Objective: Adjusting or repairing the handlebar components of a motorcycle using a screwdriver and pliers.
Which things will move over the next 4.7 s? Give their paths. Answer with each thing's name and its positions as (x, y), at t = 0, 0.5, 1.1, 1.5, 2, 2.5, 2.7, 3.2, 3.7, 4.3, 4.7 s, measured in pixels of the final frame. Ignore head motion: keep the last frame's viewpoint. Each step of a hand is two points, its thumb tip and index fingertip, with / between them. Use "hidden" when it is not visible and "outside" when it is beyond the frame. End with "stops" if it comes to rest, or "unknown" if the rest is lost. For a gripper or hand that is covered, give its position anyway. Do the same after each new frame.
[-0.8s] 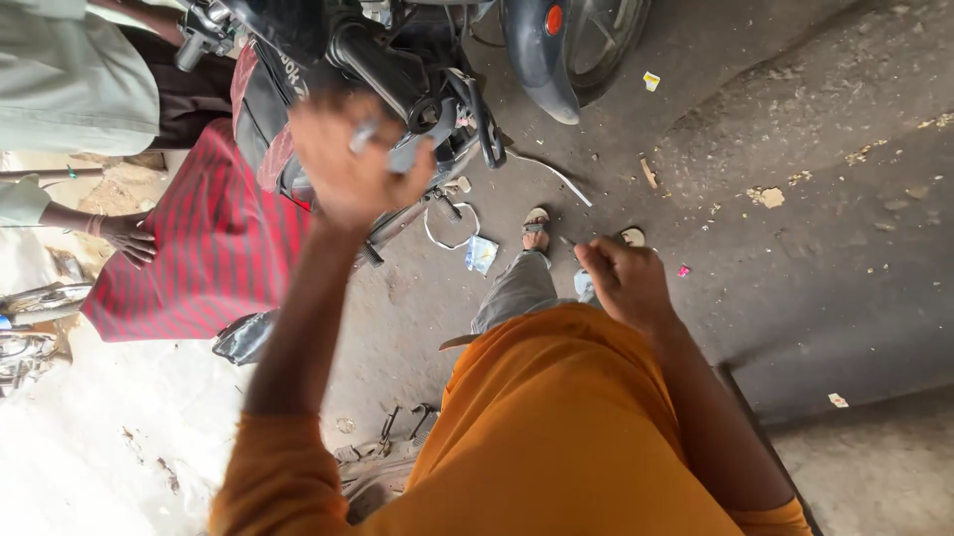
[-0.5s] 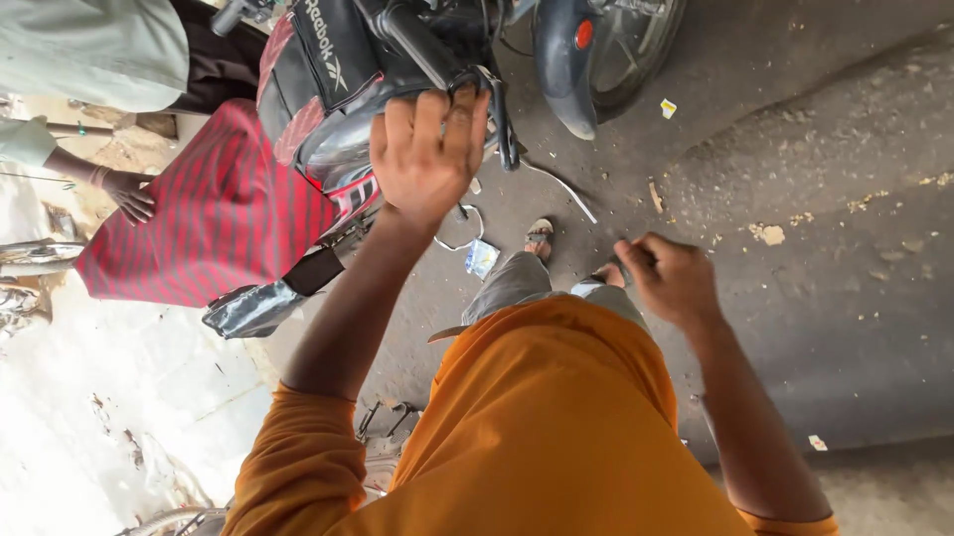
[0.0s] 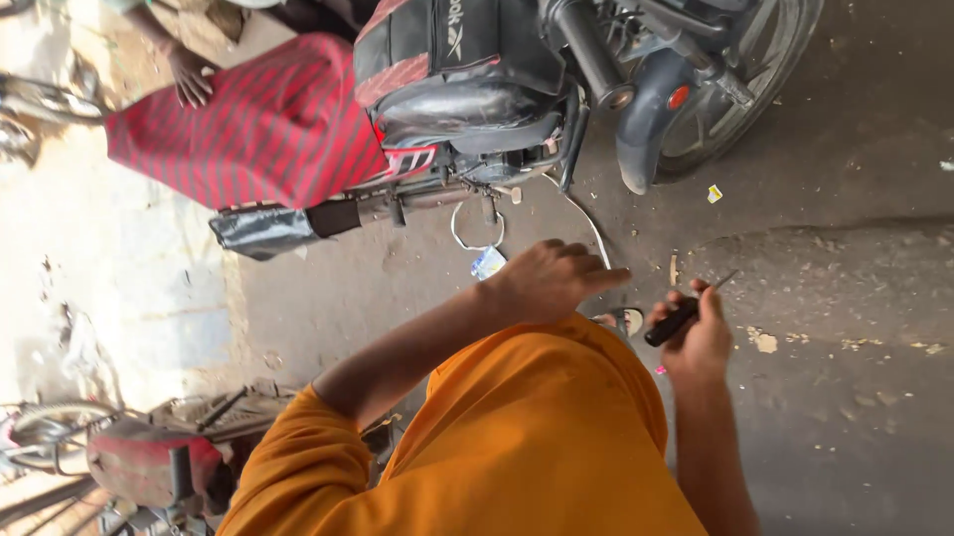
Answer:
black-handled screwdriver: (683, 314) (622, 319) (606, 342) (620, 324) (642, 217) (660, 174) (666, 178) (648, 282) (646, 238) (613, 202) (617, 219)
motorcycle handlebar with black grip: (590, 54) (590, 54) (590, 54) (590, 54) (595, 138) (599, 133) (595, 129) (592, 142) (602, 119) (585, 118) (590, 121)
left hand: (593, 286)/(625, 266) (609, 291)/(608, 284) (593, 300)/(597, 294) (588, 282)/(589, 236) (594, 184)/(619, 144) (602, 187)/(622, 136) (607, 187)/(621, 136) (604, 189)/(612, 143) (603, 193)/(601, 134) (588, 189)/(604, 110) (579, 200)/(589, 113)
right hand: (704, 290)/(686, 290) (607, 322)/(614, 308) (627, 323)/(602, 316) (631, 311)/(616, 300) (633, 237)/(649, 193) (652, 192)/(679, 189) (660, 185)/(689, 193) (638, 272)/(631, 276) (633, 248)/(635, 218) (605, 199)/(591, 217) (605, 207)/(591, 229)

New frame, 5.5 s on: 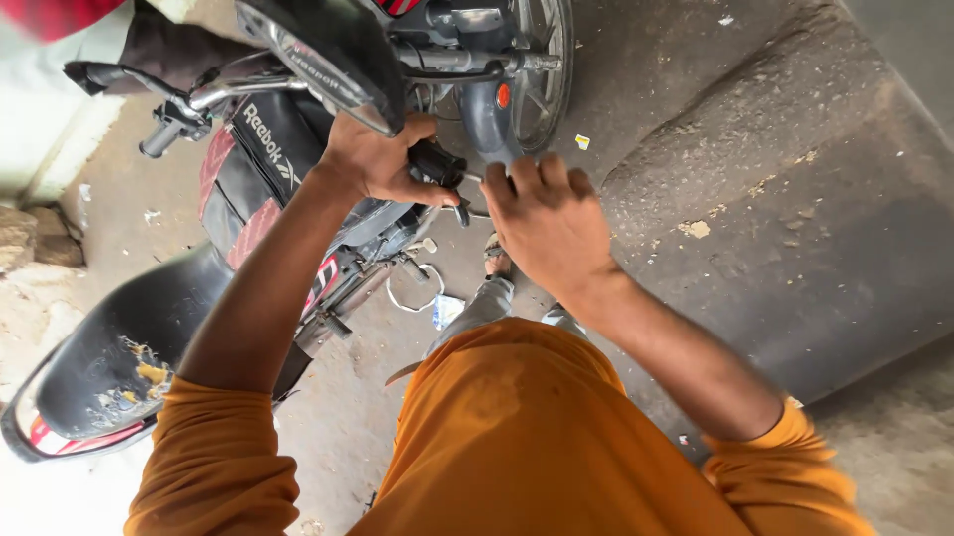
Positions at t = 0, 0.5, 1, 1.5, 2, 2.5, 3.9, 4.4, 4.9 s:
black-handled screwdriver: (510, 186) (503, 183) (528, 197) (517, 182) (549, 292) (504, 273) (499, 239) (476, 242) (468, 236)
motorcycle handlebar with black grip: (414, 152) (421, 171) (428, 170) (422, 168) (433, 165) (390, 164) (402, 186) (399, 189) (396, 192)
left hand: (450, 211)/(418, 146) (465, 219)/(442, 149) (468, 224)/(438, 156) (463, 218)/(433, 148) (467, 224)/(435, 159) (437, 184)/(400, 128) (415, 183)/(400, 150) (425, 194)/(411, 178) (413, 203)/(418, 178)
right hand: (492, 189)/(502, 174) (499, 190)/(512, 190) (515, 192)/(523, 197) (490, 189)/(520, 169) (540, 278)/(545, 287) (492, 265)/(482, 251) (458, 237)/(459, 202) (447, 242)/(434, 215) (476, 233)/(481, 228)

